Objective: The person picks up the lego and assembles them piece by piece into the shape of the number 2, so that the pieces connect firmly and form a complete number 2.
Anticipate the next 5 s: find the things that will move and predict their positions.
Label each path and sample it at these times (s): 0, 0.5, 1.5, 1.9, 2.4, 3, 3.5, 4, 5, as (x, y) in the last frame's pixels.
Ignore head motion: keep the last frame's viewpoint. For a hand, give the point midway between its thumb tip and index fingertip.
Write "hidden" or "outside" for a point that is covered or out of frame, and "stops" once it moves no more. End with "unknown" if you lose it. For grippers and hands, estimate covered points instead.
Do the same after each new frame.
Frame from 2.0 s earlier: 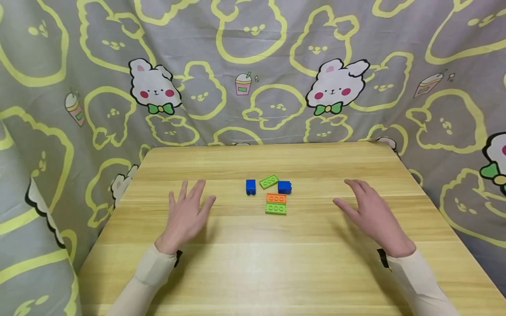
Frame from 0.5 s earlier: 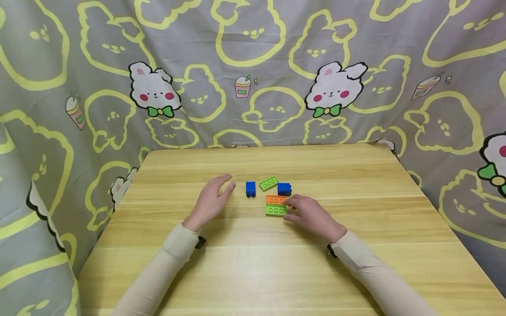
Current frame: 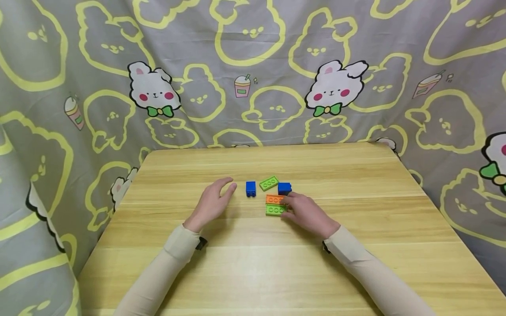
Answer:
blue square lego brick: (251, 189) (251, 189) (251, 189) (251, 188) (252, 189) (252, 191) (256, 193) (259, 195) (263, 203)
left hand: (235, 182) (235, 182) (248, 183) (249, 184) (250, 185) (252, 190) (257, 191) (260, 194) (264, 205)

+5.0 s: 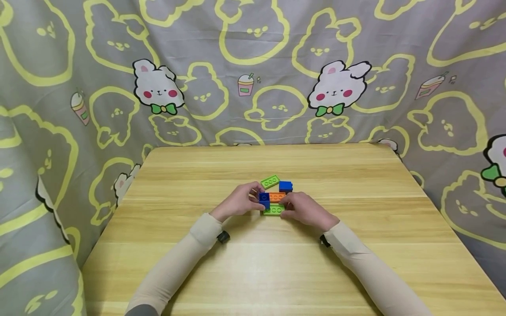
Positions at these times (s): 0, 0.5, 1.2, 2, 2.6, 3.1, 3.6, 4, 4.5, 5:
blue square lego brick: (264, 201) (265, 203) (269, 204) (269, 204) (270, 203) (276, 202) stops
right hand: (280, 212) (280, 212) (280, 212) (280, 213) (273, 204) (277, 201) (280, 204) stops

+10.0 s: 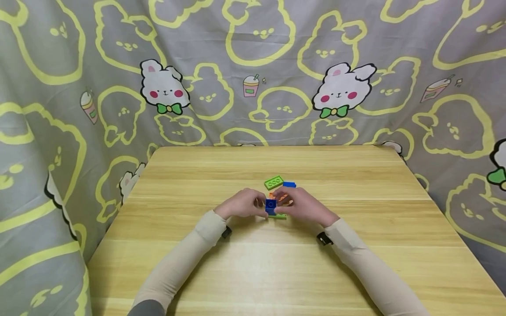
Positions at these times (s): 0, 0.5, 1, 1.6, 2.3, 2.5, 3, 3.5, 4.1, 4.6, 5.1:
right hand: (274, 205) (282, 215) (283, 215) (283, 215) (283, 215) (283, 215) (283, 214) (282, 212) (286, 198) (284, 198) (278, 199)

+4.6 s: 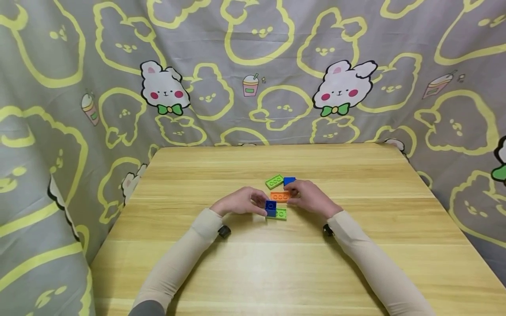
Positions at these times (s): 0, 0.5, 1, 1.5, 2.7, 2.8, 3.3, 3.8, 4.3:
right hand: (286, 197) (279, 198) (281, 200) (283, 199) (283, 196) (283, 196) (283, 196) (281, 201) (278, 205)

